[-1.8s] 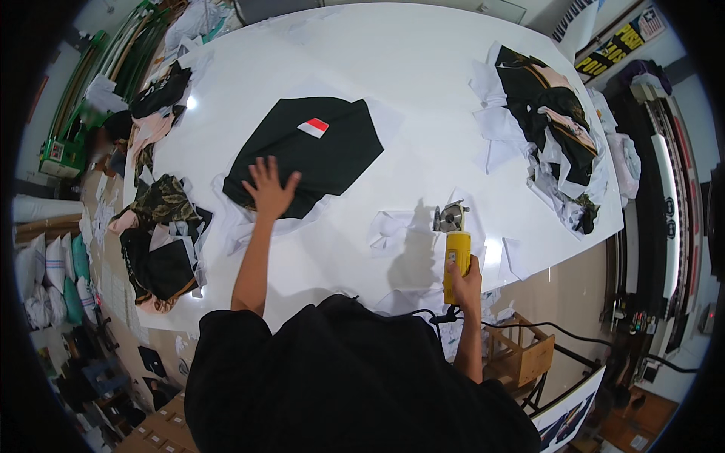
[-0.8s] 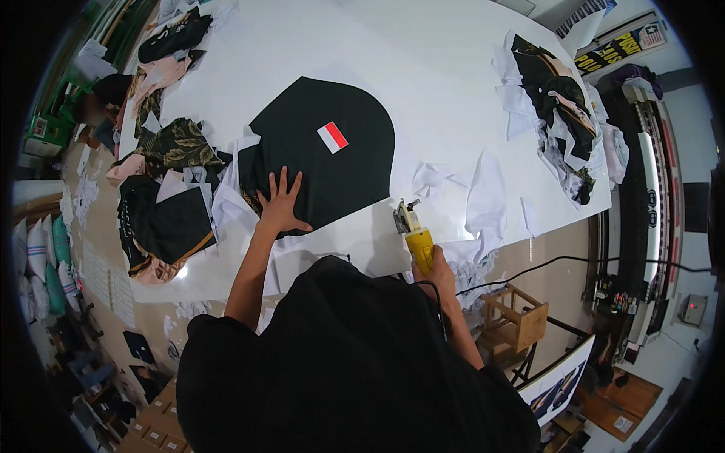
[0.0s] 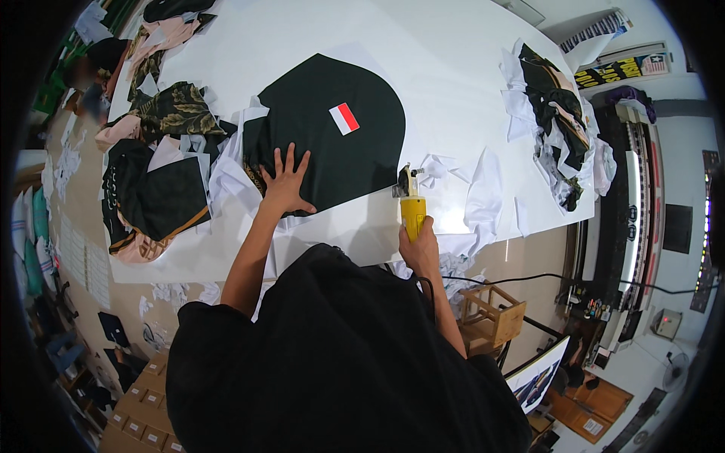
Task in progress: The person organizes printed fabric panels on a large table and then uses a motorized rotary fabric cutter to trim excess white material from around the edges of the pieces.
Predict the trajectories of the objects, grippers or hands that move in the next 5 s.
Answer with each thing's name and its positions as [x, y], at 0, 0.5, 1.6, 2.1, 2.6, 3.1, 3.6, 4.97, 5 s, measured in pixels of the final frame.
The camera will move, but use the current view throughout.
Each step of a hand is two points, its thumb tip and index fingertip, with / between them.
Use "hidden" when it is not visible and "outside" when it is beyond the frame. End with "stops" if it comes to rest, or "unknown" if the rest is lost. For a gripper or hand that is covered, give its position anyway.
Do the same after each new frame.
yellow electric rotary fabric cutter: [412, 210] [414, 188] [426, 129] [419, 105] [410, 87] [396, 73] [378, 62] [413, 54] [424, 58]
right hand: [404, 227]/[422, 224] [403, 203]/[422, 202] [422, 146]/[438, 139] [421, 124]/[433, 111] [417, 105]/[425, 89] [405, 88]/[409, 70] [390, 76]/[387, 55] [413, 63]/[419, 63] [426, 66]/[430, 67]

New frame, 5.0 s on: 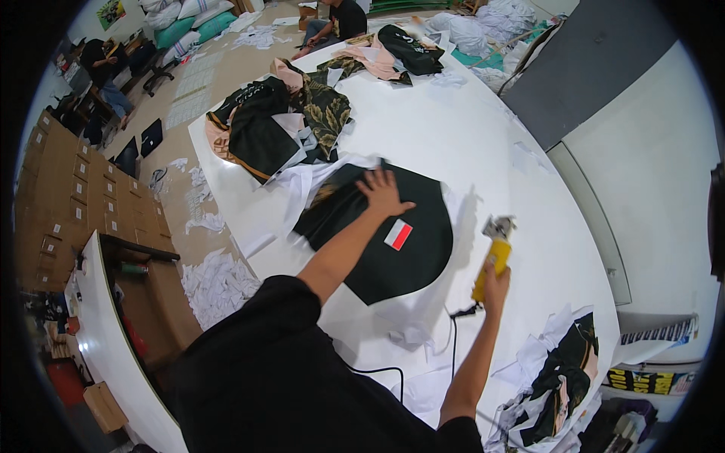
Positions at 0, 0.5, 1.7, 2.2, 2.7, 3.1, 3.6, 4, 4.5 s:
yellow electric rotary fabric cutter: [496, 256] [520, 368] [461, 364] [395, 353] [362, 339] [363, 321] [377, 299] [389, 284] [415, 258]
dark green fabric panel with red-and-white flag: [376, 230] [434, 309] [395, 220] [360, 232] [348, 228] stops
left hand: [413, 212]/[391, 178] [459, 313]/[477, 296] [382, 275]/[403, 237] [315, 273]/[359, 236] [298, 279]/[344, 246] [293, 280]/[339, 249] unknown
right hand: [490, 262]/[494, 267] [517, 369]/[516, 371] [456, 374]/[451, 374] [377, 362]/[398, 365] [345, 350]/[369, 352] [345, 332]/[367, 336] [360, 309]/[381, 315] [371, 294]/[391, 302] [398, 265]/[419, 273]

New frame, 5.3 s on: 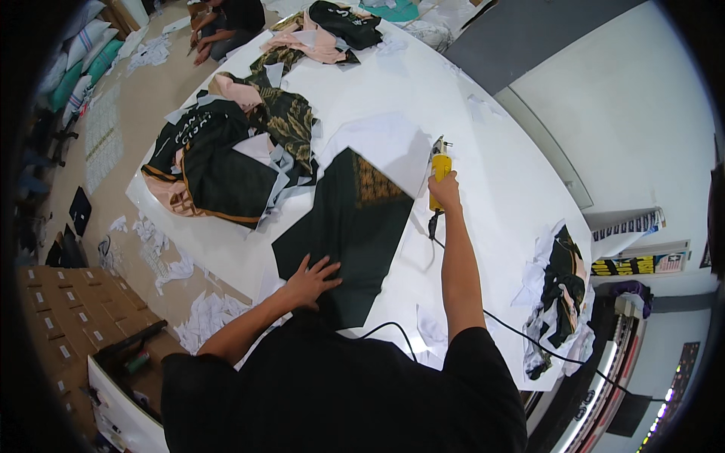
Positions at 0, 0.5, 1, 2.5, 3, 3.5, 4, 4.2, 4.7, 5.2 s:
yellow electric rotary fabric cutter: [441, 170] [474, 225] [477, 374] [442, 320] [446, 306] [452, 286] [459, 259] [463, 243] [477, 229] [494, 316]
dark green fabric panel with red-and-white flag: [346, 236] [327, 261] [362, 220] hidden [375, 232] [374, 232] [372, 230] [372, 231] [368, 239] [389, 187]
left hand: [317, 312]/[337, 281] [377, 203]/[362, 177] [456, 223]/[459, 190] unknown
right hand: [431, 176]/[450, 177] [467, 230]/[474, 235] [470, 378]/[472, 380] [434, 334]/[448, 328] [437, 321]/[450, 317] [442, 299]/[457, 297] [450, 272]/[464, 271] [453, 255]/[468, 254] [469, 238]/[480, 239] [489, 321]/[495, 321]

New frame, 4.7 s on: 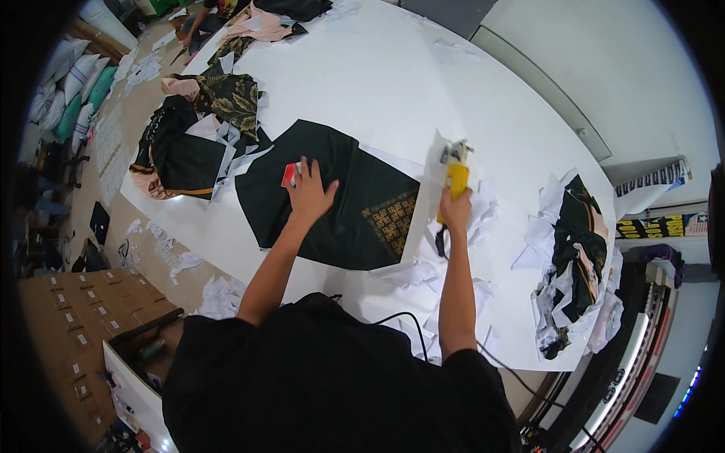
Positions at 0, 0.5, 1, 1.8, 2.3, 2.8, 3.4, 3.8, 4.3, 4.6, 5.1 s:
yellow electric rotary fabric cutter: [457, 178] [489, 282] [430, 275] [390, 283] [390, 271] [397, 240] [403, 199] [408, 174] [434, 245] [438, 303] [434, 336]
dark green fabric panel with red-and-white flag: [325, 198] [349, 146] [339, 146] [339, 154] [338, 159] [339, 158] [339, 158] [339, 157] [336, 185] [324, 162] [198, 123]
left hand: [340, 187]/[315, 162] [368, 108]/[346, 78] [337, 239]/[342, 187] unknown
right hand: [446, 188]/[463, 190] [482, 287]/[492, 288] [423, 294]/[441, 283] [379, 300]/[399, 293] [378, 289]/[399, 284] [386, 256]/[406, 253] [392, 214]/[413, 211] [397, 188]/[418, 185] [427, 252]/[436, 253] [430, 311]/[436, 312] [426, 344]/[428, 345]

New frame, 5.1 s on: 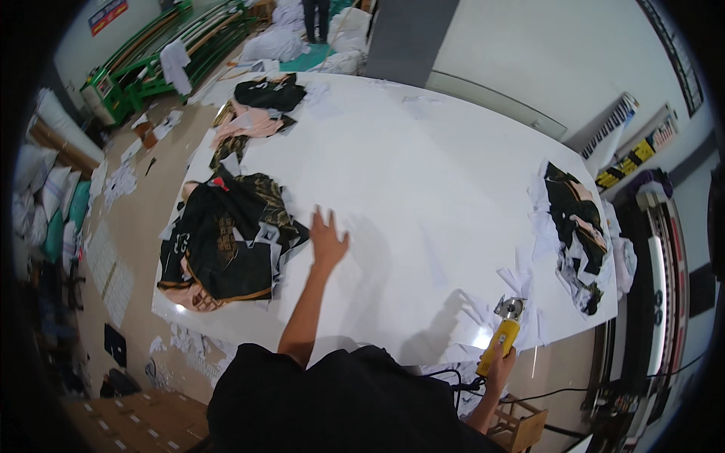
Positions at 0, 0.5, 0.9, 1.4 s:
yellow electric rotary fabric cutter: [503, 335] [515, 329] [539, 324] [534, 309]
bunch of white fabric scraps: [493, 328] [493, 328] [514, 310] [524, 299]
left hand: [346, 234]/[329, 211] [409, 260]/[400, 243] [467, 313]/[469, 300] [499, 316]/[511, 302]
right hand: [501, 343]/[501, 345] [513, 335]/[510, 338] [538, 326]/[534, 330] [534, 311]/[530, 316]

